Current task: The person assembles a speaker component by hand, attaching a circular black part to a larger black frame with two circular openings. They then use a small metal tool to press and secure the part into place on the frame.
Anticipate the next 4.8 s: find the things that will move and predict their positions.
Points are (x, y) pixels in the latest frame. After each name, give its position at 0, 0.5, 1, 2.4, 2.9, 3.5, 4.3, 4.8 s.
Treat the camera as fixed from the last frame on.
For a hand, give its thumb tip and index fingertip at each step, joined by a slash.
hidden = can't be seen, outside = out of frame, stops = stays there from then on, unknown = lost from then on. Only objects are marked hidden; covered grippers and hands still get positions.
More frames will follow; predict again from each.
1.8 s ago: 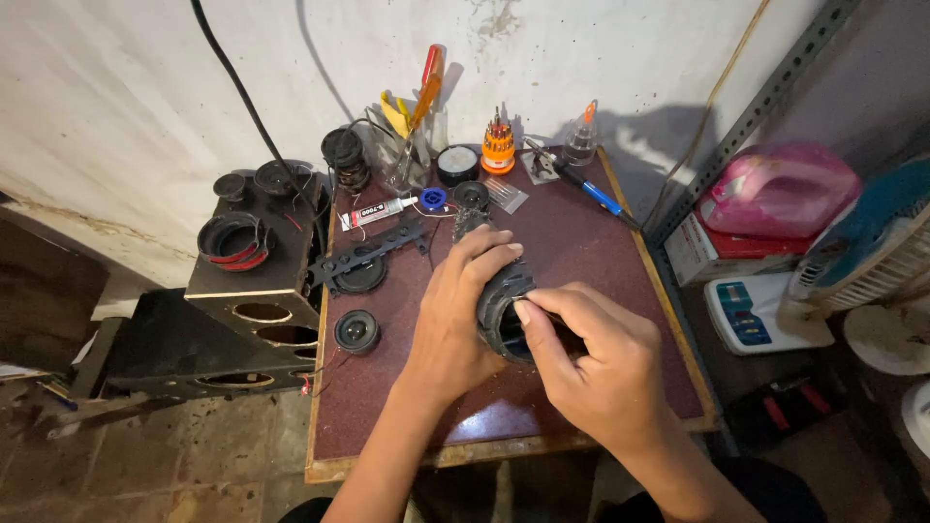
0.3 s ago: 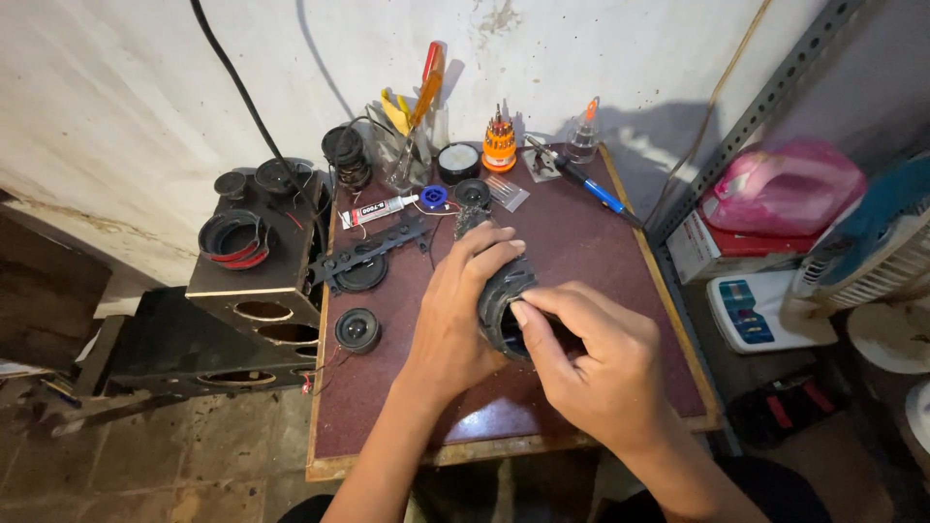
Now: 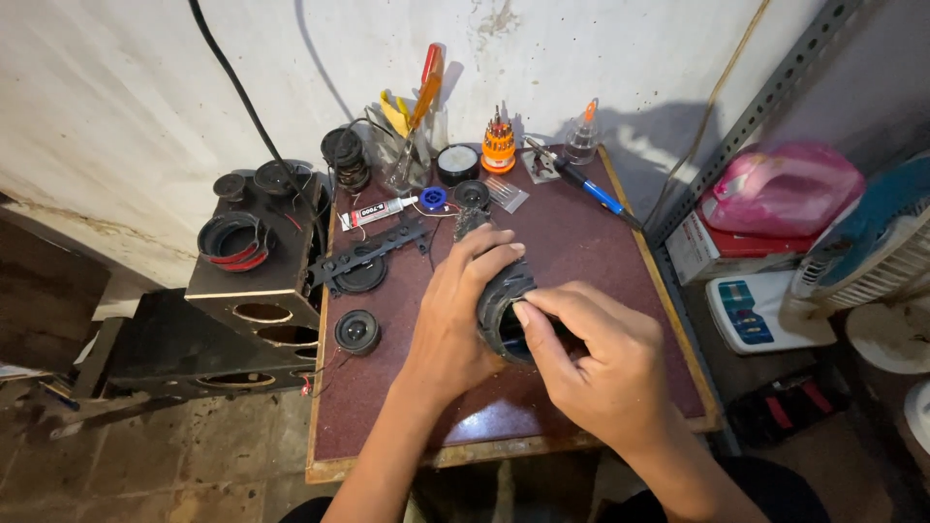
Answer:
black plastic speaker frame with two round openings: (511, 317) (514, 315) (512, 317) (545, 335) (542, 300) (533, 323) (526, 324) (528, 329)
left hand: (525, 309)/(517, 250) (531, 313)/(521, 251) (530, 313)/(522, 252) (580, 406)/(549, 262) (529, 301)/(514, 262) (494, 270)/(499, 268) (488, 274)/(485, 275) (488, 282)/(483, 280)
right hand: (526, 308)/(526, 301) (526, 309)/(523, 308) (528, 309)/(527, 308) (586, 277)/(566, 286) (585, 263)/(576, 263) (550, 266)/(537, 267) (540, 262)/(524, 273) (539, 266)/(527, 277)

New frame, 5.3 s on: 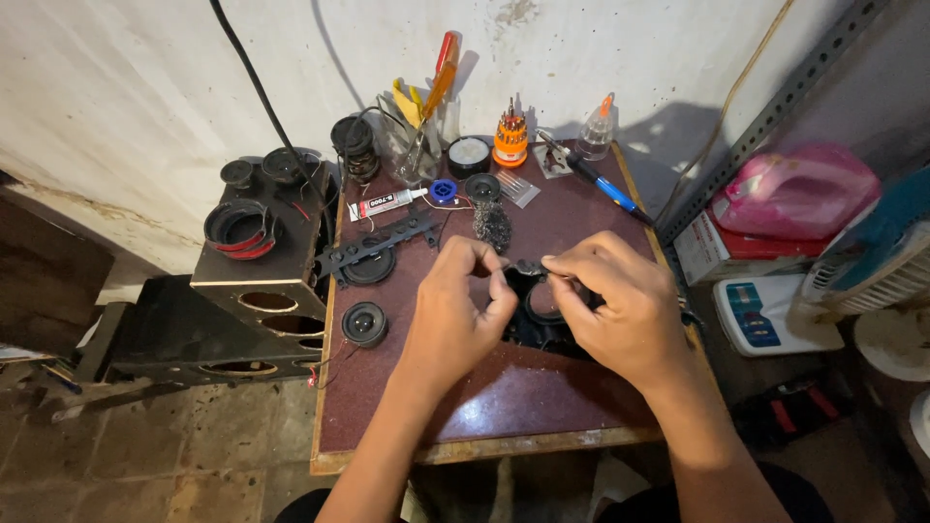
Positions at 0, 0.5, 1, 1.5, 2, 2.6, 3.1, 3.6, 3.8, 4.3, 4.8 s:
black plastic speaker frame with two round openings: (543, 323) (562, 322) (544, 323) (552, 322) (537, 327) (537, 328) (547, 331) (553, 340) (503, 362) (470, 392) (473, 396)
slim metal utility knife: hidden hidden hidden hidden (674, 305) (673, 304) hidden hidden hidden (581, 322) (591, 316)
left hand: (496, 277)/(494, 272) (490, 262)/(504, 263) (526, 282)/(522, 266) (454, 267)/(474, 270) (527, 278)/(523, 270) (519, 278)/(520, 266) (520, 273)/(525, 256) (514, 269)/(516, 210) (474, 243)/(507, 240) (497, 272)/(502, 286) (491, 289)/(494, 318)
right hand: (557, 261)/(545, 267) (571, 255)/(555, 252) (558, 265)/(545, 277) (569, 256)/(548, 272) (551, 267)/(539, 291) (550, 269)/(535, 283) (558, 262)/(540, 268) (580, 266)/(582, 253) (537, 289)/(551, 271) (555, 272)/(548, 286) (554, 300)/(543, 303)

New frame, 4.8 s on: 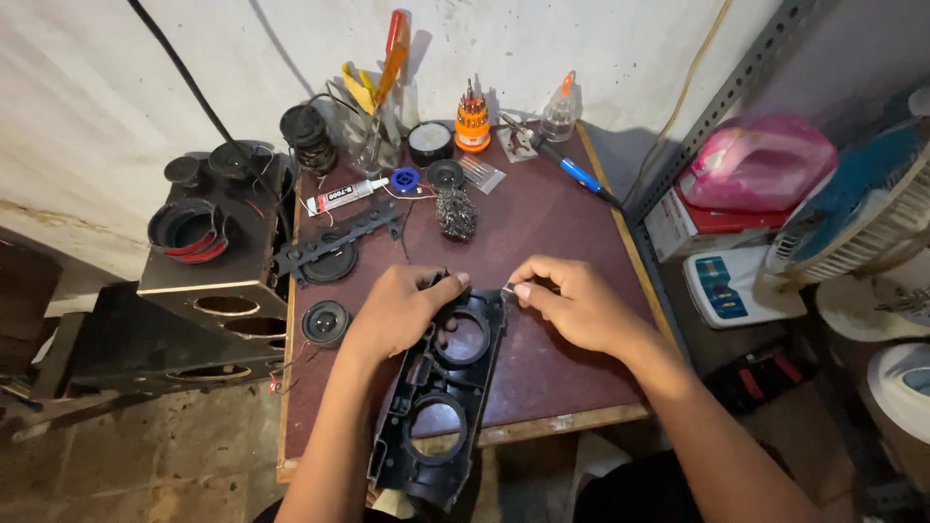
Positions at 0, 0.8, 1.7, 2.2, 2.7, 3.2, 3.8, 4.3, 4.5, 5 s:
right hand: (522, 287)/(511, 291) (518, 284)/(506, 291) (519, 286)/(505, 292) (522, 291)/(506, 294) (521, 294)/(496, 293) (523, 293)/(505, 299) (522, 290)/(504, 298) (522, 293)/(505, 302) (520, 298)/(505, 307) (532, 282)/(528, 274)

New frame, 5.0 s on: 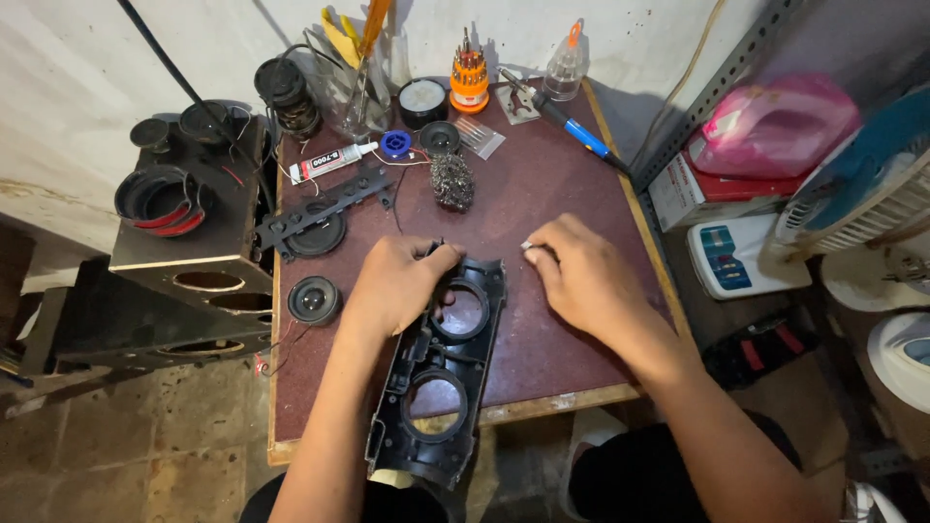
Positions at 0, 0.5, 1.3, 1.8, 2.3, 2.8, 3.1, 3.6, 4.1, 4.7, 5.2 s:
black plastic speaker frame with two round openings: (440, 366) (450, 363) (478, 349) (484, 348) (485, 351) (493, 348) (493, 348) (465, 340) (463, 339) (472, 344) (461, 336)
left hand: (457, 258)/(462, 284) (455, 251)/(457, 280) (481, 235)/(458, 233) (513, 257)/(479, 214) (513, 259)/(483, 220) (508, 253)/(478, 217) (501, 251)/(472, 218) (455, 228)/(475, 210) (450, 229)/(475, 207) (472, 245)/(487, 222) (447, 218)/(473, 205)
right hand: (534, 255)/(530, 246) (510, 270)/(511, 262) (522, 248)/(516, 245) (534, 245)/(527, 244) (534, 244)/(531, 248) (542, 244)/(533, 244) (538, 244)/(529, 244) (549, 239)/(541, 251) (535, 257)/(525, 250) (538, 250)/(533, 265) (545, 262)/(555, 283)

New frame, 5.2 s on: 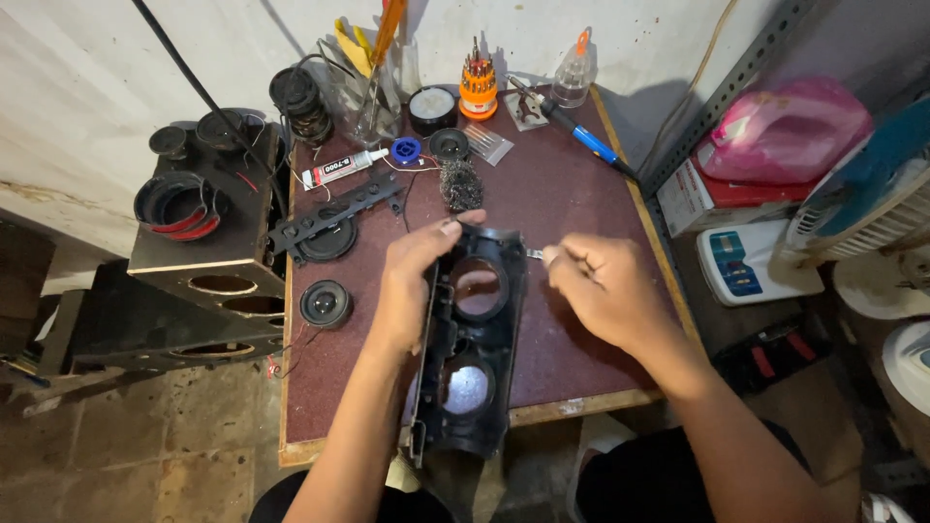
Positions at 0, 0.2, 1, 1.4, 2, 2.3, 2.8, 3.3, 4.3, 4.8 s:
black plastic speaker frame with two round openings: (469, 340) (465, 324) (457, 307) (460, 308) (453, 302) (439, 305) (412, 305) (432, 307) stops
steel wool scrubber ball: (461, 186) (461, 186) (461, 186) (461, 186) (461, 186) (461, 186) (453, 188) (450, 288) (475, 300) (521, 264)
left hand: (456, 224)/(481, 210) (430, 213)/(461, 193) (381, 223)/(435, 174) (389, 224)/(433, 169) (375, 221)/(417, 163) (355, 204)/(417, 169) (340, 197)/(389, 186) (371, 200)/(404, 197) (396, 203)/(424, 199) (386, 201)/(414, 196)
right hand: (552, 267)/(562, 288) (521, 295)/(524, 299) (510, 325)/(514, 290) (519, 296)/(522, 290) (514, 339)/(506, 286) (500, 297)/(488, 279) (451, 210)/(456, 165) (464, 303)/(450, 267) (475, 299)/(467, 283) (517, 271)/(507, 245)

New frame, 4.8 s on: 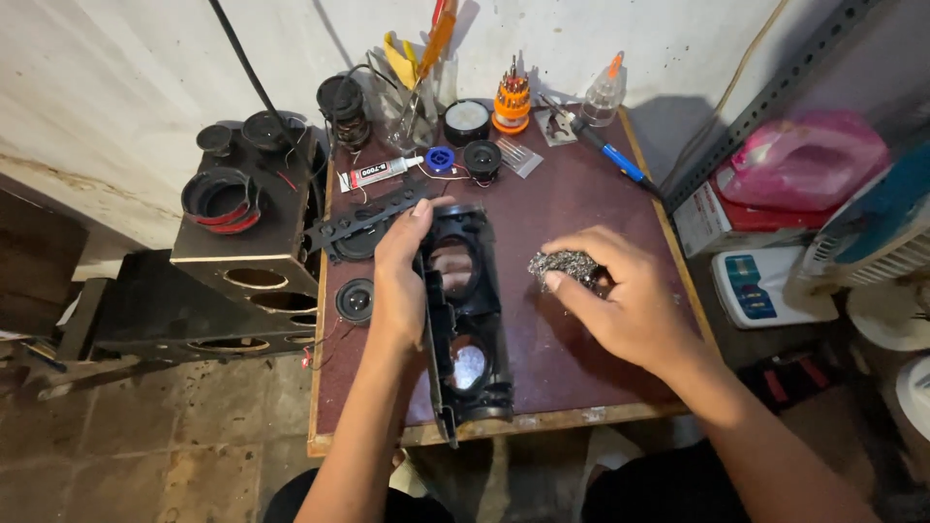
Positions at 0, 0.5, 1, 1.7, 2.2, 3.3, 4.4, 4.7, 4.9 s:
black plastic speaker frame with two round openings: (465, 317) (462, 318) (459, 311) (455, 307) (458, 298) (458, 297) (458, 271) stops
steel wool scrubber ball: (567, 270) (525, 341) (559, 298) (541, 219) (522, 208) stops
left hand: (428, 206)/(451, 203) (426, 208)/(448, 206) (418, 204)/(442, 202) (408, 203)/(428, 201) (405, 199)/(418, 192) (396, 197)/(414, 180) (402, 225)/(402, 190) (398, 225)/(400, 191) (395, 222)/(400, 191)
right hand: (551, 279)/(543, 254) (514, 340)/(504, 331) (552, 309)/(531, 294) (531, 240)/(522, 199) (518, 326)/(510, 315) (511, 307)/(538, 324) (503, 340)/(498, 341) (495, 338)/(487, 328) (495, 337)/(489, 328)

